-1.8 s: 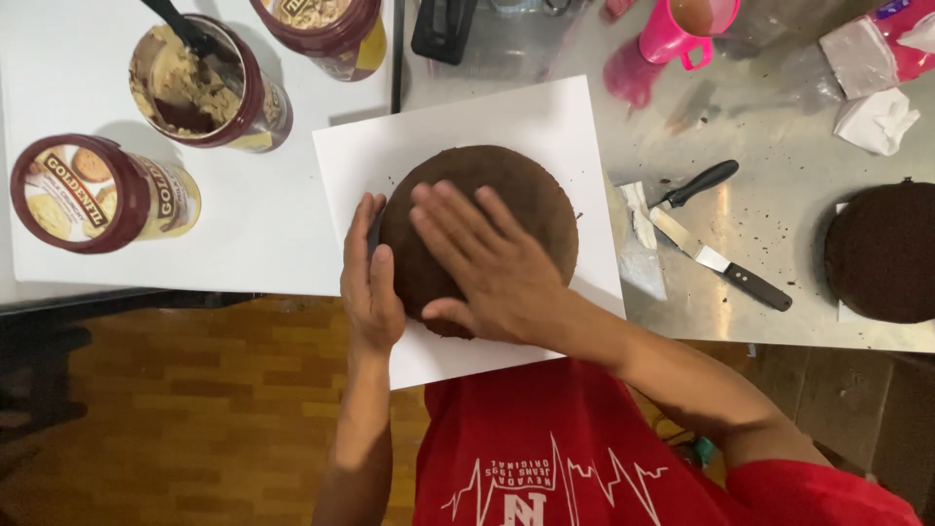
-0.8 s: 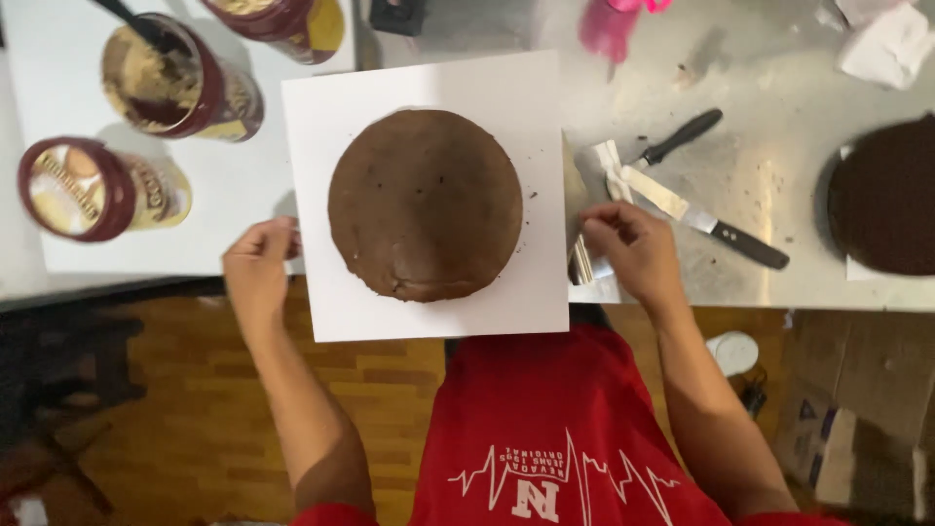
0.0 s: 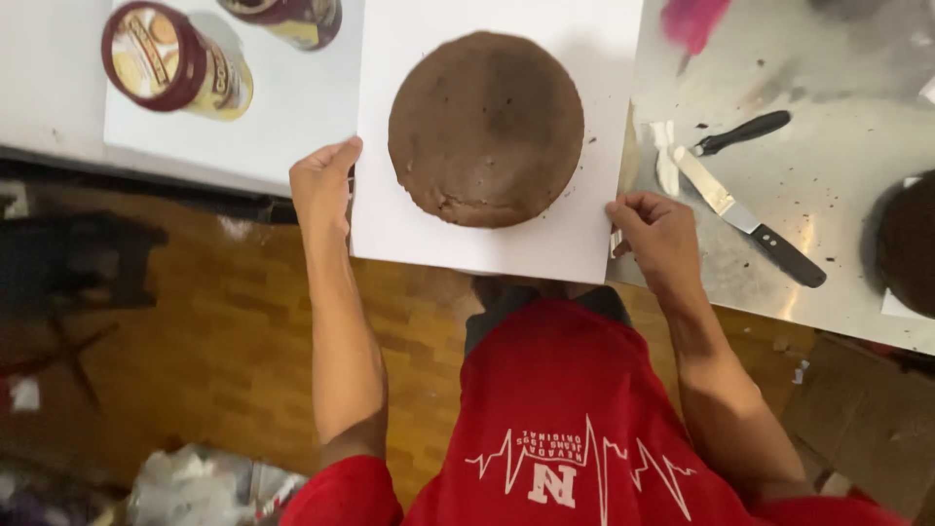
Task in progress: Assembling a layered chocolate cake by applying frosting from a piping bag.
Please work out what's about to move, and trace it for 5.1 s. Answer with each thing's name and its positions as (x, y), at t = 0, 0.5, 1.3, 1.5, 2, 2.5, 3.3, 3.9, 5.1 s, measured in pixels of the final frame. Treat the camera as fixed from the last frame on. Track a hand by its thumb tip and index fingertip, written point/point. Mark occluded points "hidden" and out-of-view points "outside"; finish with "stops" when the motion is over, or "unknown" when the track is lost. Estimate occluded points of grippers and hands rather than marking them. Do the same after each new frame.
chocolate cake on white square board: (486, 130) (495, 124) (494, 71) (493, 53) (458, 70) (464, 63) (471, 79) (459, 73) (476, 88)
left hand: (358, 141)/(363, 146) (364, 138)/(368, 155) (254, 231)/(273, 224) (268, 222)/(280, 214) (301, 182)/(317, 167) (302, 176)/(322, 161) (343, 154)/(342, 140) (347, 153)/(338, 125) (315, 256)/(343, 241)
right hand: (614, 205)/(609, 214) (610, 198)/(617, 177) (433, 322)/(418, 301) (472, 282)/(465, 273) (607, 175)/(610, 153) (638, 191)/(641, 174) (613, 198)/(608, 171) (604, 176)/(599, 157) (421, 307)/(415, 294)

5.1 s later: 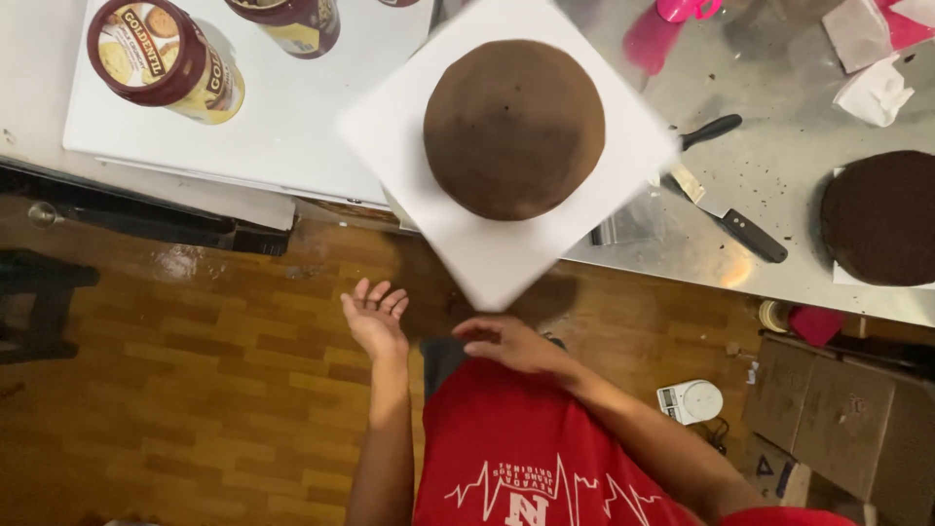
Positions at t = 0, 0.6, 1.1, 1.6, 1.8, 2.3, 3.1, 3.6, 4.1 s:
chocolate cake on white square board: (513, 131) (514, 112) (501, 130) (514, 114) (516, 121) (517, 135) (521, 138) (524, 132) (522, 130)
left hand: (341, 297)/(366, 280) (383, 242)/(433, 212) (392, 235)/(435, 219) (382, 231)/(417, 212) (387, 232)/(415, 216) (421, 229)/(432, 211) stops
right hand: (467, 349)/(456, 335) (638, 216)/(602, 207) (635, 224)/(592, 205) (608, 239)/(562, 229) (610, 236)/(572, 231) (630, 223)/(584, 219) (527, 296)/(512, 299) (531, 287)/(515, 288) (580, 280)/(560, 288)

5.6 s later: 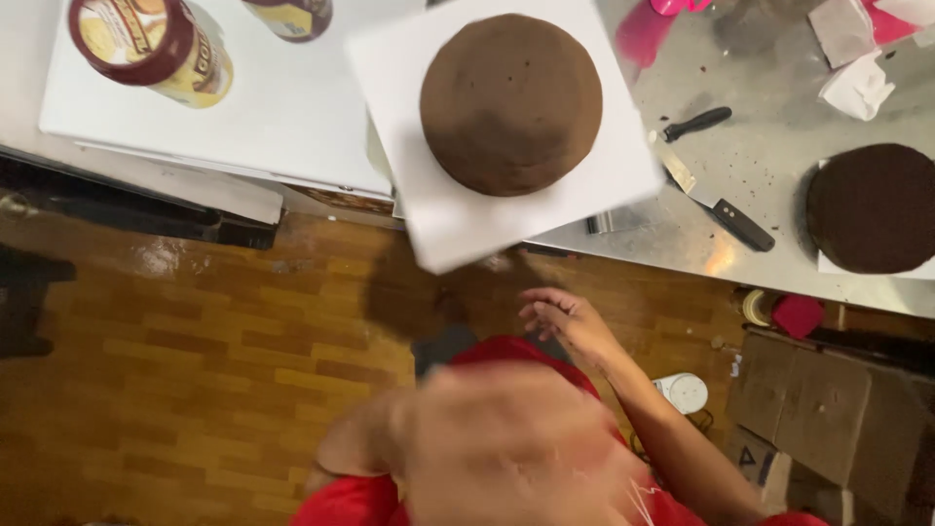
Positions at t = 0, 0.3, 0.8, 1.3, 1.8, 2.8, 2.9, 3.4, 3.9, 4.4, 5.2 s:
chocolate cake on white square board: (510, 107) (510, 105) (503, 106) (520, 127) (535, 114) (549, 127) (561, 124) (583, 159) stops
left hand: (523, 400)/(504, 373) (491, 441)/(492, 409) (337, 240)/(318, 219) (377, 220)/(387, 200) (400, 203)/(419, 192) (371, 213)/(390, 206) (380, 226)/(402, 209) (569, 319)/(566, 317) (708, 310)/(695, 301) (719, 307)/(705, 303) (808, 330)/(802, 314)
right hand: (539, 307)/(525, 297) (550, 302)/(536, 291) (593, 273)/(580, 265) (624, 258)/(609, 248) (641, 236)/(610, 228) (643, 258)/(624, 244) (668, 266)/(637, 247) (805, 283)/(759, 301) (811, 246)/(822, 220) (771, 274)/(783, 245) outside

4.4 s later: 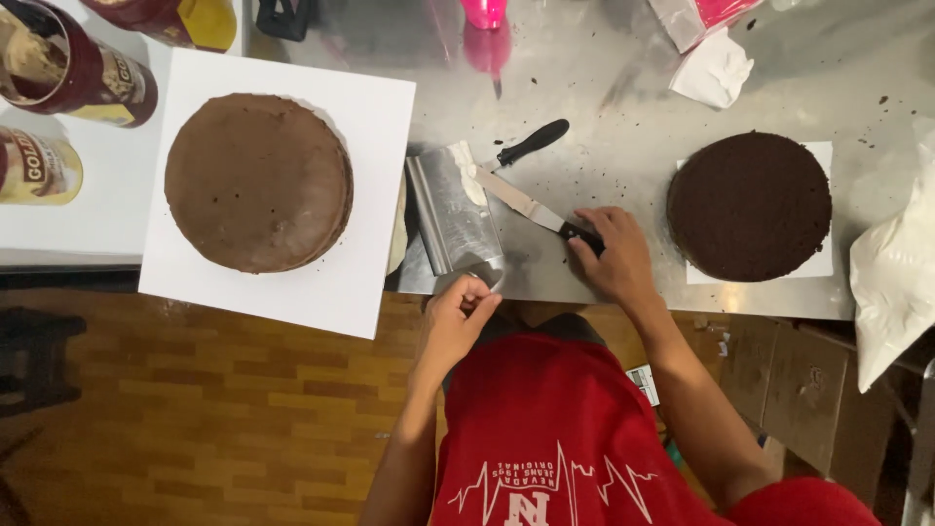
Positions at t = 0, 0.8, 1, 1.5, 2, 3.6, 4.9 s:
piping bag of white frosting: (897, 281) (897, 281) (897, 281) (897, 281) (897, 281) (897, 281) (895, 393)
left hand: (496, 297)/(487, 293) (507, 327)/(503, 311) (421, 266)/(416, 234) (360, 201)/(344, 148) (356, 201)/(339, 147) (724, 335)/(754, 278) (756, 355)/(779, 346)
right hand: (572, 246)/(577, 214) (878, 296)/(832, 276) (864, 305)/(815, 284) (805, 256)/(761, 244) (791, 256)/(748, 247) (787, 266)/(692, 220) outside

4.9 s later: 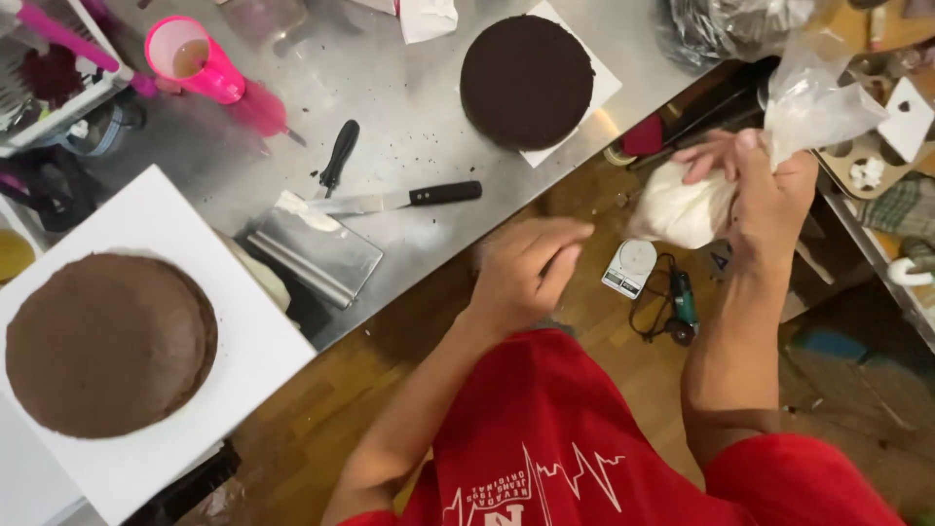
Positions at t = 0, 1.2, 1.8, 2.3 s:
piping bag of white frosting: (701, 197) (539, 282) (552, 268) (563, 257)
left hand: (570, 247)/(581, 228) (555, 195)/(569, 201) (527, 222)/(524, 220) (566, 250)/(544, 225)
right hand: (749, 128)/(732, 176) (591, 72)/(606, 150) (656, 1)/(637, 131) (692, 39)/(681, 130)

